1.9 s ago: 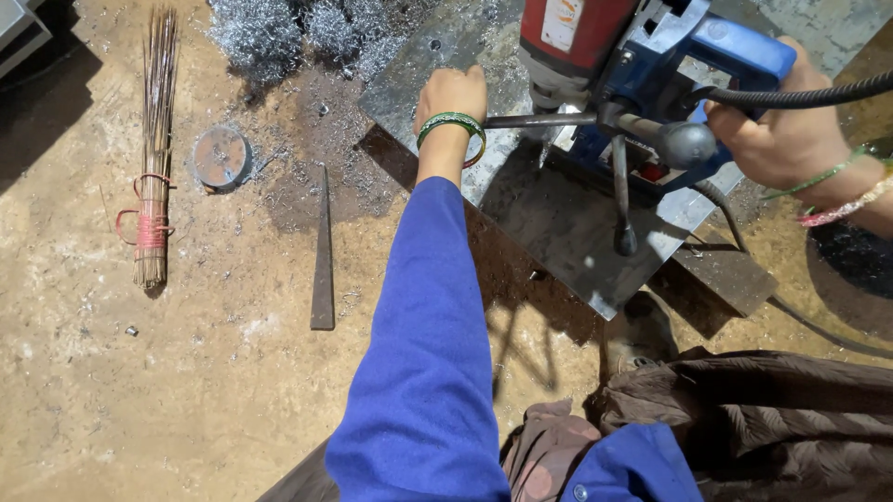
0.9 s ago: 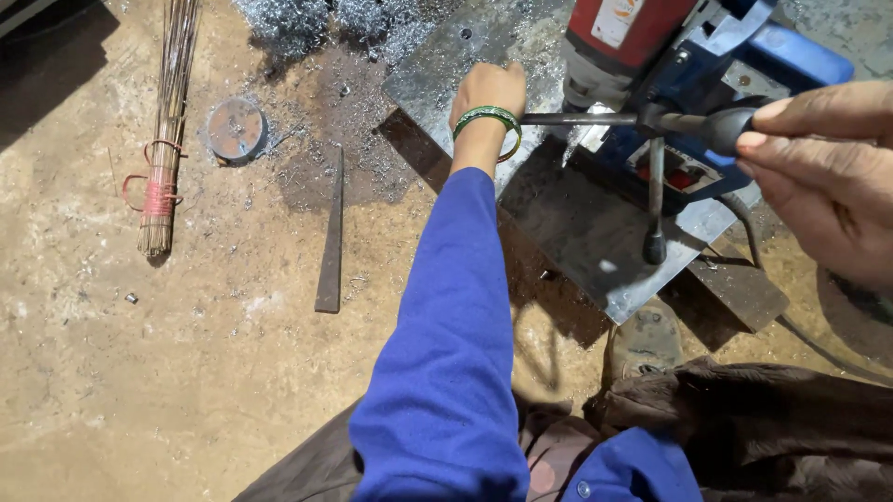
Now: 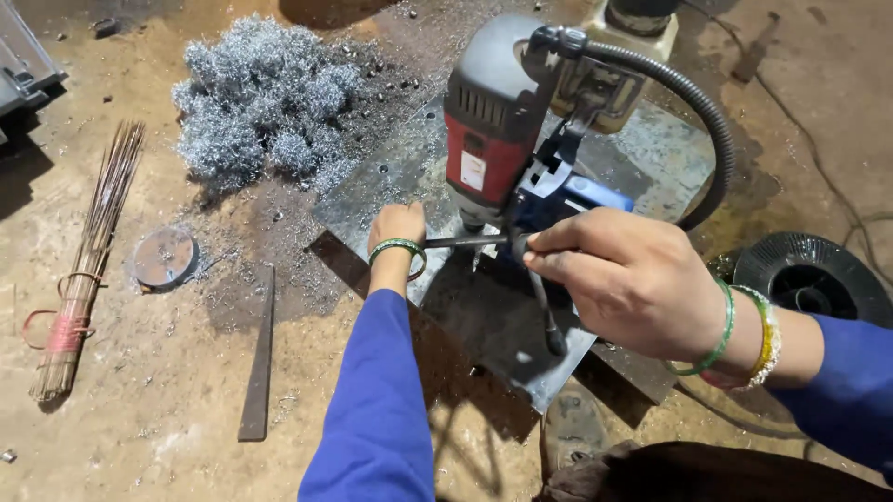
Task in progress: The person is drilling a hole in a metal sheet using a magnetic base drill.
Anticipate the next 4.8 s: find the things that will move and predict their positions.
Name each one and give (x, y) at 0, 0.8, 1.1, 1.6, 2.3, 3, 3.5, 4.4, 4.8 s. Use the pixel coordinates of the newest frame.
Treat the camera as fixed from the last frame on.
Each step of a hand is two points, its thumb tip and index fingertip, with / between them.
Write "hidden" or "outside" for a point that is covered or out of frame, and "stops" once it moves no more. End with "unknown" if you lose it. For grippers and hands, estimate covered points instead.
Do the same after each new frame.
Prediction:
left hand: (415, 204)/(409, 217) (419, 203)/(411, 218) (423, 201)/(413, 216) (423, 204)/(419, 219) (427, 210)/(420, 225) (428, 214)/(425, 228) (422, 215)/(426, 227) (413, 217)/(378, 198) (410, 222)/(380, 201)
right hand: (552, 264)/(535, 263) (544, 244)/(524, 257) (551, 247)/(524, 251) (535, 231)/(518, 240) (514, 228)/(510, 233) (499, 235)/(496, 227) (498, 233)/(489, 222) (492, 226)/(485, 215) (488, 222)/(481, 213)

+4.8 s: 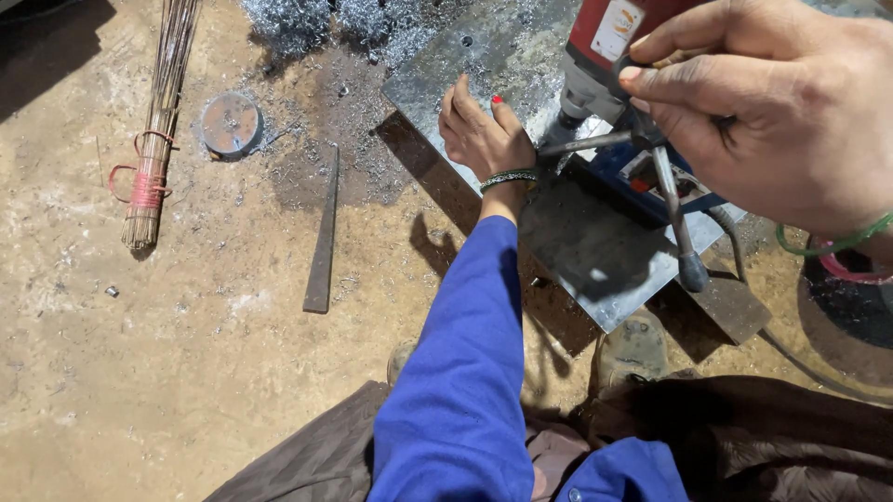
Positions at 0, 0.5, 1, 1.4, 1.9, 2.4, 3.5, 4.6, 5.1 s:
three-spoke drill feed handle: (647, 134) (640, 131) (639, 132) (631, 137) (683, 136) (704, 146) (700, 137) (689, 132) (685, 131)
left hand: (495, 107)/(463, 76) (491, 110)/(463, 80) (495, 114)/(466, 86) (496, 130)/(473, 113) (540, 183)/(541, 144) (536, 168)/(548, 156) (557, 169)/(556, 173) (547, 174)/(544, 180) (545, 180)/(540, 184)
right hand: (642, 93)/(637, 78) (636, 87)/(628, 78) (627, 84)/(619, 75) (606, 89)/(599, 76) (654, 59)/(650, 53) (683, 73)/(672, 65) (654, 60)/(640, 56) (641, 54)/(628, 45) (625, 53)/(617, 39)

